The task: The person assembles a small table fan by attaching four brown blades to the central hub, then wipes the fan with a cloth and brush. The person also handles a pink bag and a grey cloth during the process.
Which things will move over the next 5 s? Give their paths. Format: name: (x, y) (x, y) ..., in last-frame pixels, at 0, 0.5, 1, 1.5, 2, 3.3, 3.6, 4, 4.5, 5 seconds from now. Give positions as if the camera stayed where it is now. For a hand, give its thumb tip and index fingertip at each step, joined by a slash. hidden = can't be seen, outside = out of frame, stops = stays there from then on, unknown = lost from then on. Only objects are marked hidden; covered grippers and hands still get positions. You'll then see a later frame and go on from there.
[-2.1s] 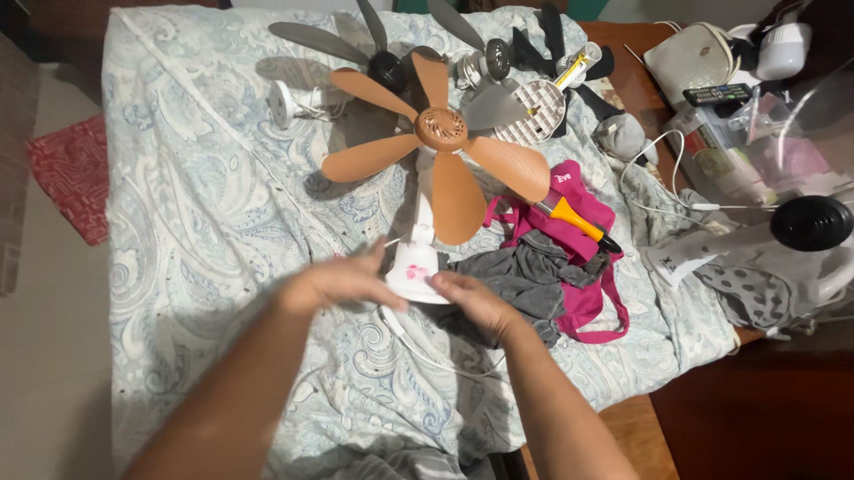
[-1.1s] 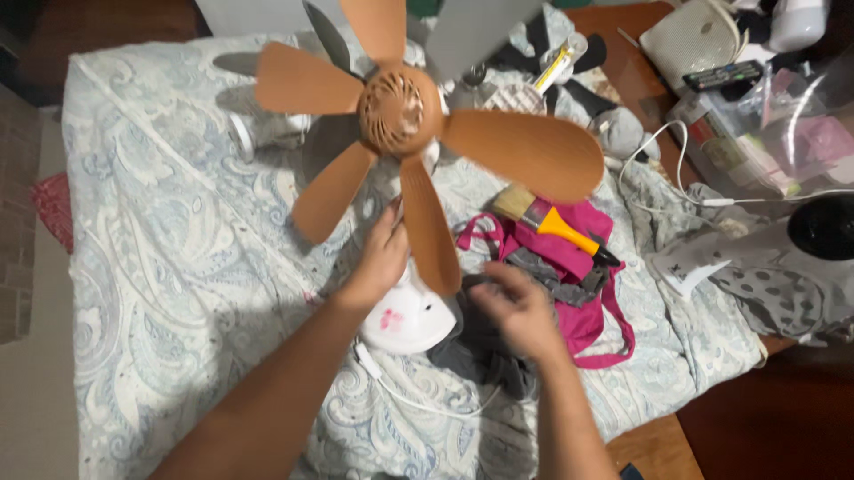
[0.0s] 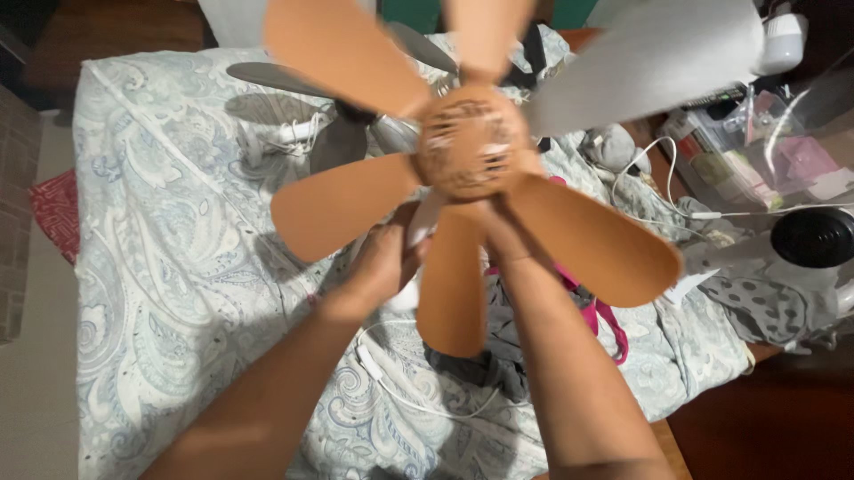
small white fan with brown blades: (460, 167) (380, 149) (405, 160) (426, 168) (324, 144) (332, 182) (338, 181) (347, 208) (356, 218) (337, 191)
pink fabric bag: (580, 293) (580, 293) (580, 293) (580, 293) (585, 241) (609, 135) (682, 246) outside outside outside
yellow-handled paintbrush: (555, 230) (555, 230) (555, 230) (555, 230) (558, 224) (406, 265) stops
grey cloth: (496, 340) (496, 340) (492, 310) (493, 323) (481, 322) stops
left hand: (431, 239)/(419, 204) (393, 209)/(385, 180) (406, 228)/(402, 206) (417, 219)/(413, 212) (362, 223)/(348, 196) (359, 266)/(334, 228) (354, 267)/(329, 223) (354, 260)/(321, 201) (357, 261)/(346, 224) (359, 247)/(335, 210)
right hand: (416, 167)/(465, 96) (433, 292)/(454, 281) (418, 287)/(416, 281) (415, 338)/(411, 314) (582, 256)/(592, 242) (594, 184)/(603, 158) (670, 226)/(692, 191) outside/(774, 470) outside (631, 387)/(637, 360)

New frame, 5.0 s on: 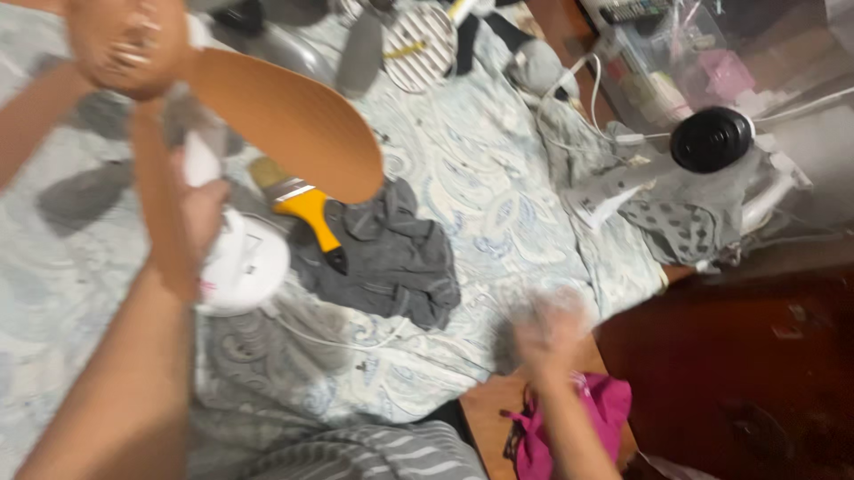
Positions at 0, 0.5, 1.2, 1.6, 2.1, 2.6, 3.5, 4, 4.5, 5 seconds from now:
small white fan with brown blades: (180, 113) (142, 69) (175, 65) (191, 94) (226, 109) (182, 122) (236, 178) (266, 181) (216, 181) (211, 201)
yellow-handled paintbrush: (303, 203) (297, 195) (423, 274) (385, 232) (358, 236) (402, 202) stops
grey cloth: (387, 260) (387, 260) (338, 299) (261, 348) stops
left hand: (220, 180)/(181, 136) (190, 176)/(170, 140) (208, 156)/(208, 137) (195, 120)/(239, 123) (230, 154)/(240, 136) (210, 151)/(211, 169) (224, 207)/(278, 208) (270, 214)/(296, 233) (243, 226)/(247, 212) (226, 236)/(228, 235)
right hand: (527, 316)/(532, 290) (315, 251)/(306, 202) (414, 322)/(420, 330) (387, 288)/(395, 259) (382, 287)/(397, 275) (382, 261)/(399, 237) (254, 292)/(255, 223) (301, 219)/(317, 181) (269, 245)/(256, 215) (216, 288)/(200, 286)

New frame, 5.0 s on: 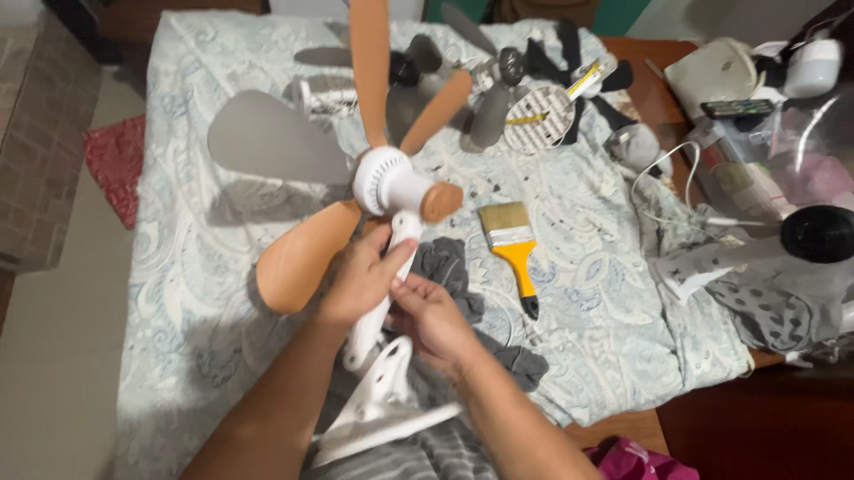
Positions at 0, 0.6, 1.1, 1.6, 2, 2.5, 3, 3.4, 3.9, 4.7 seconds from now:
small white fan with brown blades: (398, 216) (367, 222) (268, 105) outside (253, 26) (272, 87) (257, 75) stops
grey cloth: (464, 309) (464, 309) (464, 309) (437, 283) (435, 282) (438, 296) (439, 304) (515, 312) stops
white fan power cord: (507, 327) (507, 327) (334, 259) (351, 171) (345, 195) (352, 237) (372, 283) (413, 280) (399, 236) (340, 150)
left hand: (407, 244)/(400, 244) (359, 232)/(379, 235) (302, 125)/(297, 108) outside (262, 19)/(264, 24) (287, 89)/(284, 109) (378, 279)/(402, 225) (363, 218)/(352, 231) (356, 227)/(344, 210) (324, 117)/(330, 130)
right hand: (392, 284)/(376, 280) (366, 292)/(368, 283) (385, 312)/(386, 286) (387, 282)/(403, 251) (386, 290)/(393, 276) (380, 289)/(384, 263) (433, 276)/(431, 269) (608, 273)/(606, 263) (419, 312)/(418, 317) (391, 235)/(390, 217)

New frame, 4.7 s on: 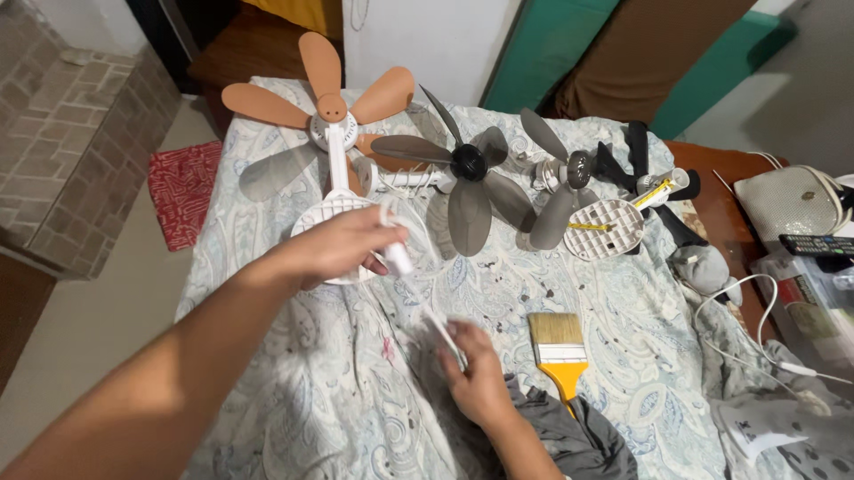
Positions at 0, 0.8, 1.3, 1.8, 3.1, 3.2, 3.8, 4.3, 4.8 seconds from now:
yellow-handled paintbrush: (563, 365) (563, 365) (563, 365) (563, 365) (563, 365) (563, 365) (589, 382) (626, 294) (563, 291)
grey cloth: (560, 433) (560, 433) (560, 433) (500, 425) (324, 475) (310, 446) (240, 422) stops
white fan power cord: (411, 273) (434, 250) (403, 210) (373, 171) stops
left hand: (400, 235)/(403, 245) (465, 267)/(455, 288) unknown
right hand: (443, 352)/(444, 331) (488, 242)/(495, 218) (528, 361)/(537, 349) (512, 479)/(549, 404) outside outside/(413, 449) (613, 444)/(627, 428) (650, 322)/(657, 322) (599, 318)/(601, 317)

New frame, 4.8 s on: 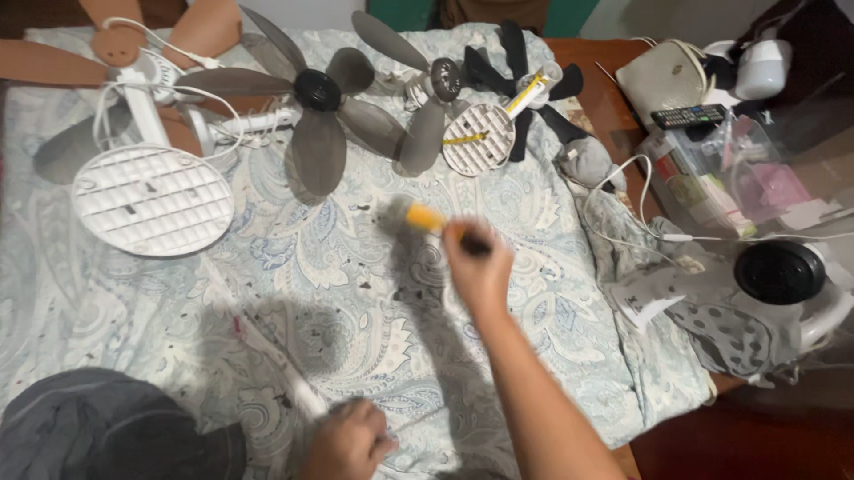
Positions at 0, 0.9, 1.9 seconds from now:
yellow-handled paintbrush: (427, 217) (363, 309) (515, 298)
left hand: (390, 446)/(380, 426) (404, 437)/(392, 407) (414, 477)/(400, 444)
right hand: (443, 237)/(447, 236) (398, 322)/(399, 311) (521, 362)/(515, 335)

